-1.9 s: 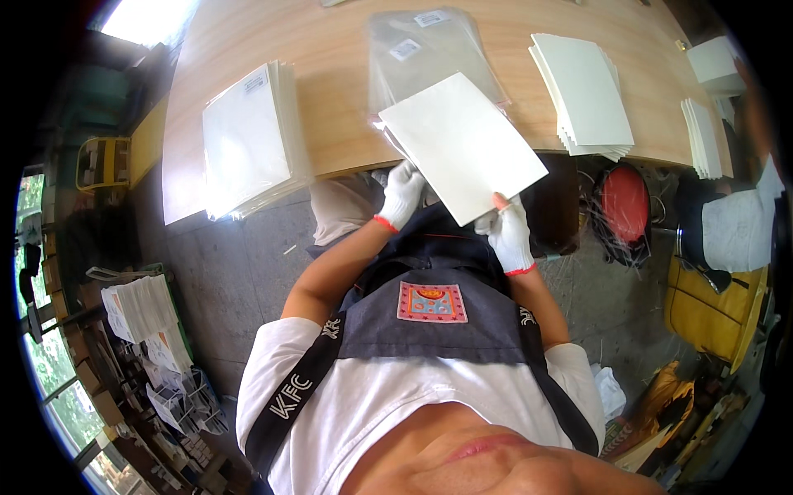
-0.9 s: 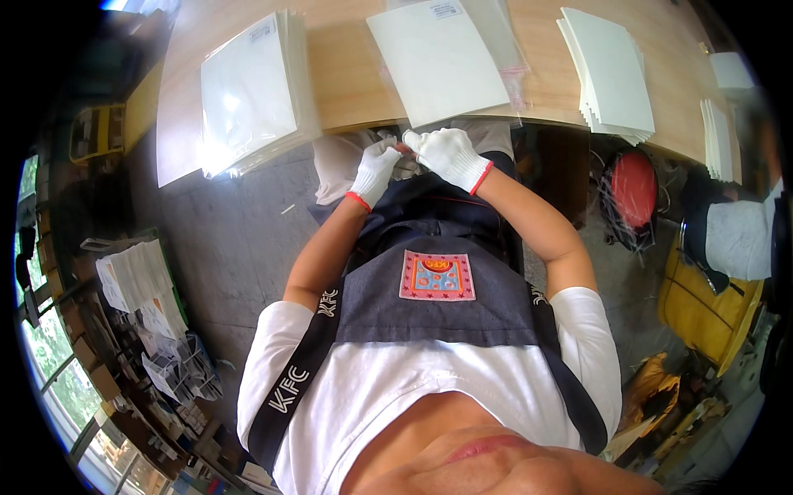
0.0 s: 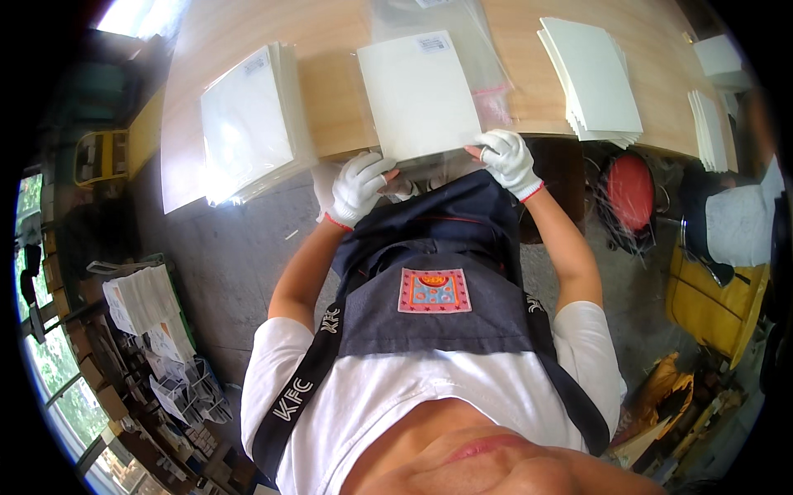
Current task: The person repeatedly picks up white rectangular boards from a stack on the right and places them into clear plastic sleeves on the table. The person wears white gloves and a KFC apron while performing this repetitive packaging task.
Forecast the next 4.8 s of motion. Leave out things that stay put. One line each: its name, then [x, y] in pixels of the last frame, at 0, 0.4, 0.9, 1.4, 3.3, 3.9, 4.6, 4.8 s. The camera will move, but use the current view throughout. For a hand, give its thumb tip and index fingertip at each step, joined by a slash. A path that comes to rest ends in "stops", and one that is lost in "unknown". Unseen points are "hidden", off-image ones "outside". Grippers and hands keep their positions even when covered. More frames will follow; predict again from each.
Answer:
white rectangular board: [418, 94] [417, 111] [416, 108] [248, 122] stops
clear plastic sleeve: [418, 97] [417, 111] [416, 108] [248, 122] stops
white rectangular board: [595, 74] [595, 74] [595, 74] [595, 74] [494, 129] [473, 126] [432, 85] [430, 84]
clear plastic sleeve: hidden hidden [423, 47] [423, 47] [434, 46] [447, 83] [431, 90] [431, 91]
left hand: [385, 181]/[394, 170] [377, 167]/[370, 164] [375, 157]/[371, 145] [220, 199]/[216, 179] [402, 101]/[416, 92] [437, 152]/[445, 145] [405, 169]/[411, 172] [403, 168]/[410, 172]
right hand: [478, 155]/[478, 150] [468, 147]/[478, 154] [478, 145]/[474, 152] [301, 141]/[316, 142] [531, 175]/[526, 163] [501, 178]/[494, 170] [436, 173]/[427, 156] [432, 146]/[418, 126]

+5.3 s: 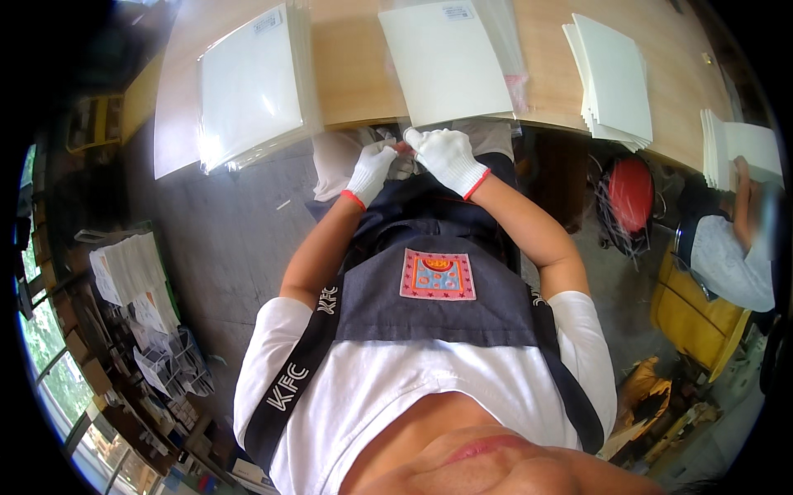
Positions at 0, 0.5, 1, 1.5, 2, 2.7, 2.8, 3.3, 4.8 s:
white rectangular board: [444, 61] [438, 73] [437, 72] [432, 83] [365, 64] [248, 85] stops
clear plastic sleeve: [445, 67] [439, 81] [435, 75] [432, 83] [366, 64] [248, 85] stops
white rectangular board: [616, 75] [616, 75] [616, 75] [616, 75] [616, 75] [616, 75] [615, 80] [620, 75] [484, 103]
clear plastic sleeve: hidden hidden hidden hidden [464, 36] [464, 36] [464, 36] [464, 36] [451, 47]
left hand: [399, 148]/[408, 149] [375, 156]/[374, 153] [391, 157]/[400, 147] [373, 131]/[372, 129] [297, 131]/[295, 119] [303, 180]/[296, 166] [334, 169]/[331, 152] [431, 95]/[439, 74] [435, 119]/[443, 111]
right hand: [416, 149]/[420, 143] [568, 209]/[568, 208] [490, 138]/[491, 135] [497, 125]/[494, 134] [436, 123]/[426, 122] [597, 126]/[588, 121] [608, 133]/[597, 130] [644, 123]/[636, 117] [517, 156]/[510, 146]

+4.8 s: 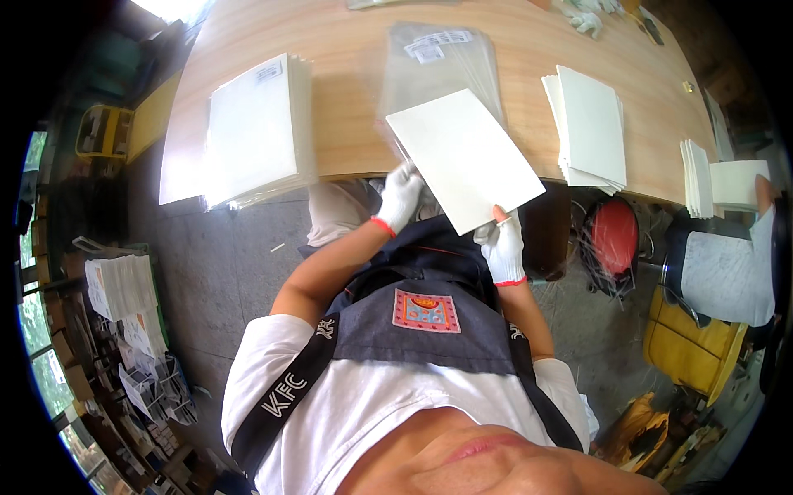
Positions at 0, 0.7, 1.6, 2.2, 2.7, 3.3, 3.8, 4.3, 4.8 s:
white rectangular board: [465, 158] [433, 117] [428, 126] [426, 128] [422, 143] [366, 114] [254, 129] stops
clear plastic sleeve: [436, 105] [433, 124] [428, 136] [426, 131] [423, 143] [365, 114] [254, 129] stops
left hand: [420, 174]/[428, 166] [393, 198]/[400, 197] [373, 204]/[371, 196] [380, 205]/[390, 196] [370, 189]/[371, 186] [303, 177]/[305, 172] [211, 212]/[198, 207] [418, 173]/[417, 147] [398, 139]/[404, 121]
right hand: [496, 208]/[489, 198] [432, 204]/[423, 200] [533, 263]/[541, 260] [472, 193]/[474, 190] [484, 179]/[488, 184] [427, 177]/[423, 179] [371, 151]/[362, 156] [593, 164]/[581, 163] [615, 174]/[610, 165]

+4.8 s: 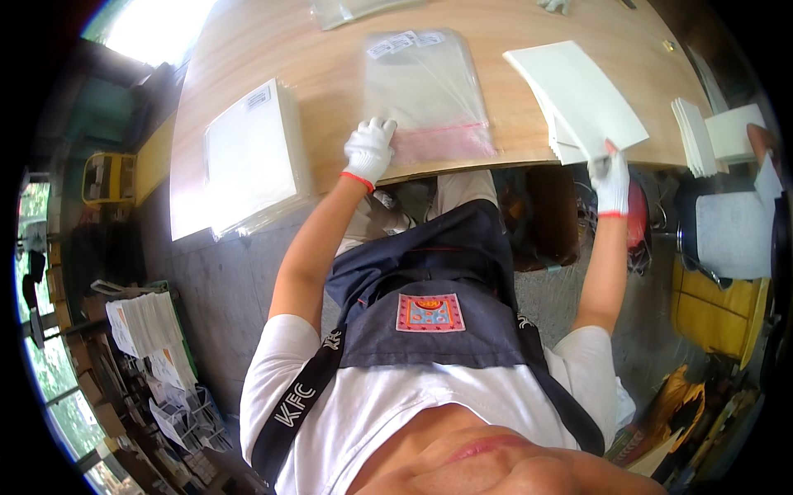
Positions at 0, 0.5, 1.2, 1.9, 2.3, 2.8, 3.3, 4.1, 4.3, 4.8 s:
white rectangular board: [580, 97] [468, 164] [443, 156] [426, 123] [425, 123] [423, 129] [420, 132] [415, 136] [414, 147] [416, 145]
clear plastic sleeve: [424, 101] [420, 100] [407, 119] [427, 129] [426, 129] [424, 136] [422, 138] [415, 140] stops
thin adhesive backing strip: hidden hidden hidden hidden hidden [398, 212] [417, 203] hidden hidden hidden
left hand: [389, 148]/[391, 130] [375, 154]/[377, 139] [398, 179]/[408, 167] [390, 208]/[399, 205] [391, 203]/[398, 206] [384, 211]/[391, 214] [381, 209]/[387, 217] [382, 216]/[390, 205] [381, 209]/[381, 205] [383, 196]/[378, 193]
right hand: [607, 145]/[602, 137] [519, 196]/[509, 186] [483, 194]/[476, 187] [424, 206]/[418, 204] [401, 212]/[402, 202] [399, 216]/[402, 206] [465, 189]/[464, 190] [469, 189]/[473, 187] [469, 184]/[477, 187] [479, 178]/[475, 185]

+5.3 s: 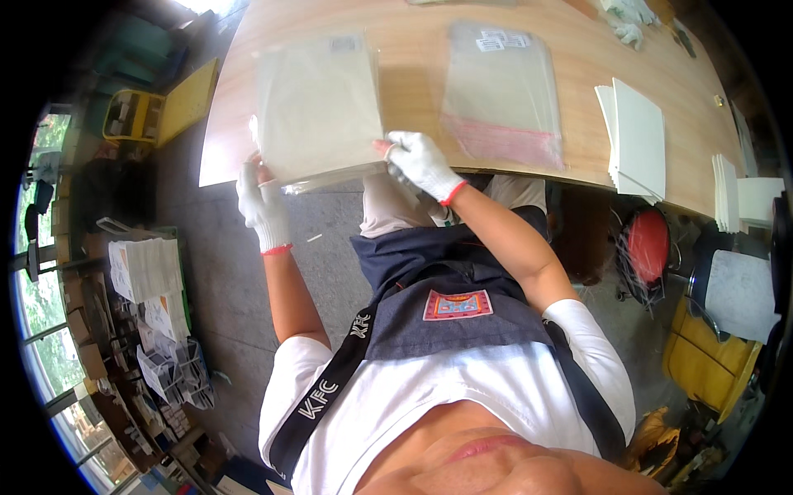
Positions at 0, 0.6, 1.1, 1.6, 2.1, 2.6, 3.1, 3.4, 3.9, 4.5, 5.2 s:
white rectangular board: [641, 136] [636, 137] [652, 134] [528, 192] [532, 173] [510, 158] [488, 116] [489, 117] [482, 127] [475, 137] [388, 108]
clear plastic sleeve: [501, 95] [501, 95] [506, 94] [501, 90] [500, 107] [502, 141] [486, 121] [489, 123] [481, 135] [474, 137] [388, 108]
left hand: [266, 175]/[266, 155] [379, 209]/[367, 194] [466, 146]/[471, 127] [447, 132]/[458, 121] [458, 148]/[466, 133] [481, 206]/[486, 205] [448, 195]/[454, 196] [445, 193]/[451, 196] [420, 201]/[424, 200] [428, 189]/[427, 183] [325, 180]/[318, 161]
right hand: [383, 144]/[387, 154] [632, 179]/[624, 174] [663, 174]/[659, 168] [580, 222]/[566, 200] [553, 226]/[546, 212] [527, 208]/[522, 200] [481, 198]/[474, 193] [459, 197]/[461, 189] [584, 252]/[590, 253] [517, 182]/[526, 186] [461, 163]/[454, 169]

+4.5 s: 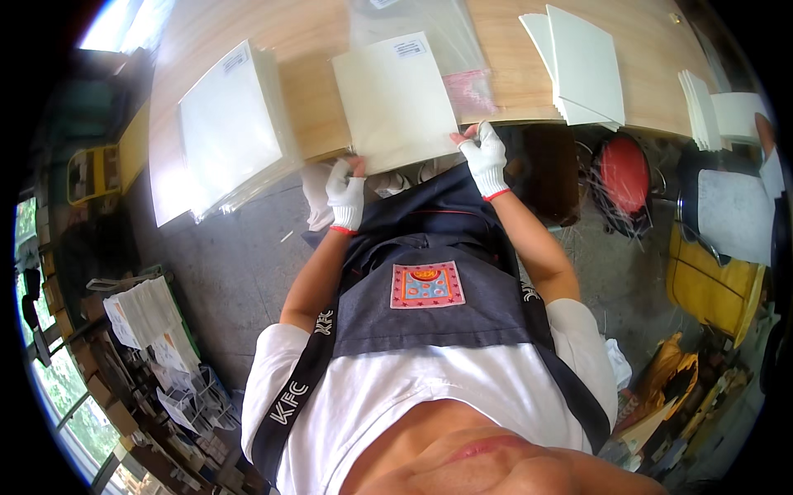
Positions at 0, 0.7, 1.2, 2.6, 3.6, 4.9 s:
white rectangular board: [395, 103] [287, 105] [223, 130] stops
clear plastic sleeve: [395, 103] [286, 105] [223, 130] stops
white rectangular board: [587, 64] [587, 64] [587, 64] [459, 153] [451, 117] [439, 116]
clear plastic sleeve: hidden [415, 49] [415, 49] [415, 48] [411, 50] [429, 89]
left hand: [361, 167]/[358, 162] [242, 196]/[233, 179] [220, 224]/[210, 217] [369, 103]/[376, 90] [372, 115]/[385, 109] [415, 160]/[423, 159]
right hand: [454, 137]/[465, 139] [377, 136]/[372, 143] [401, 96]/[388, 106] [532, 144]/[514, 134] [513, 144]/[501, 139] [491, 153]/[484, 152]

